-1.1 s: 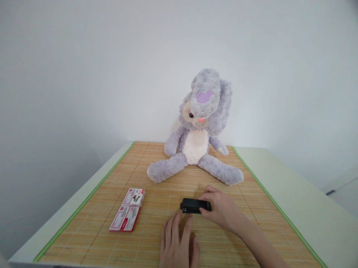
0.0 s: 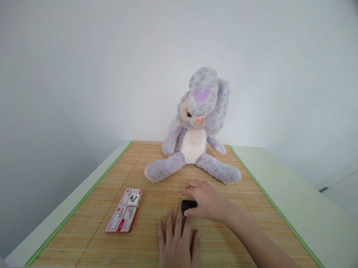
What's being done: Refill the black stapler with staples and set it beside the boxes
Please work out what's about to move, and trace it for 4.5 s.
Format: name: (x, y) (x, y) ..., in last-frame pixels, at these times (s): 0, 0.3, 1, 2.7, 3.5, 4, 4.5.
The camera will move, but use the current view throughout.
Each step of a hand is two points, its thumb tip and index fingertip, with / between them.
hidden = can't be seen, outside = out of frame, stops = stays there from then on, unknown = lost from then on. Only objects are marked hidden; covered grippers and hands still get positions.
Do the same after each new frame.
black stapler: (191, 207) (188, 205) (207, 205) (206, 202) stops
red and white sliding staple box: (127, 219) (127, 219) (127, 219) (176, 223) (194, 227) stops
left hand: (194, 233)/(191, 213) (194, 233)/(191, 213) (190, 233)/(192, 210) (172, 237)/(181, 222) (188, 238)/(189, 225) (181, 236)/(184, 225) (180, 235)/(183, 222)
right hand: (188, 215)/(186, 200) (185, 215)/(188, 205) (231, 202)/(229, 195) (206, 244)/(203, 232) (202, 239)/(204, 231) (207, 236)/(202, 220) (201, 225)/(197, 224)

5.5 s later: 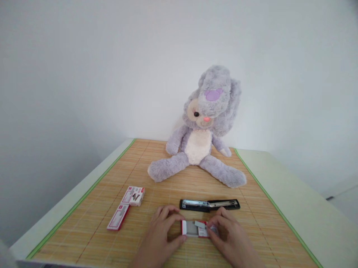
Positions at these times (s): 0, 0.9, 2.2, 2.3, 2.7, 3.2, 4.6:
black stapler: (209, 205) (209, 205) (205, 215) (205, 215) (206, 215) (205, 215) (196, 212)
silver strip of staples: (200, 225) (194, 229) (194, 212) (194, 212) (194, 212) (194, 212) hidden
left hand: (182, 238)/(185, 222) (193, 245)/(194, 226) (187, 224)/(188, 209) stops
right hand: (211, 229)/(209, 231) (208, 240)/(201, 229) (197, 214)/(194, 213) (197, 215)/(194, 213) (203, 218)/(204, 216) (209, 214)/(206, 207) (200, 216)/(195, 214)

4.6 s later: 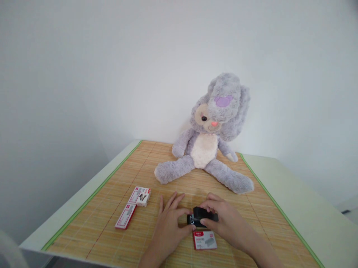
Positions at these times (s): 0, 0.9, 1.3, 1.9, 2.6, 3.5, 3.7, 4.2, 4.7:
black stapler: (202, 217) (218, 215) (221, 215) (221, 223) (210, 227) stops
red and white sliding staple box: (205, 240) (206, 240) (198, 231) (191, 234) (198, 235) (198, 235) (198, 235) (198, 235) hidden
white staple box with pink border: (135, 195) (135, 195) (135, 195) (135, 195) (135, 195) (135, 195) (135, 196) (173, 211) (196, 231)
left hand: (194, 229)/(194, 215) (201, 245)/(203, 223) (201, 237)/(205, 219) (189, 257)/(196, 225) (202, 260)/(203, 226) (135, 201)/(128, 192) (139, 199)/(132, 192) (173, 217)/(167, 200) (200, 242)/(192, 218)
right hand: (206, 221)/(201, 218) (222, 219)/(223, 219) (223, 220)/(224, 219) (223, 247)/(221, 222) (214, 256)/(210, 228) stops

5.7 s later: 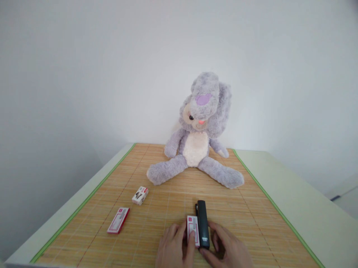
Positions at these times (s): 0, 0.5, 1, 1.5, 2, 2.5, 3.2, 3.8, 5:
white staple box with pink border: (118, 220) (119, 221) (131, 228) (186, 231) (193, 229) stops
small white box with clip picture: (140, 195) (140, 195) (140, 195) (140, 195) (140, 195) (140, 195) (159, 197) (189, 204) (194, 207)
left hand: (192, 233)/(189, 222) (125, 219)/(110, 205) (136, 238)/(136, 215) (188, 251)/(188, 218) (197, 251)/(196, 219) (191, 238)/(186, 208) (155, 195)/(154, 193) (186, 204)/(185, 198) (200, 232)/(185, 207)
right hand: (206, 250)/(205, 225) (207, 250)/(206, 224) (207, 249)/(205, 224) (207, 250)/(205, 224) (207, 251)/(204, 224) (207, 251)/(204, 224) (203, 250)/(203, 224) (202, 249)/(204, 233) (206, 251)/(204, 220)

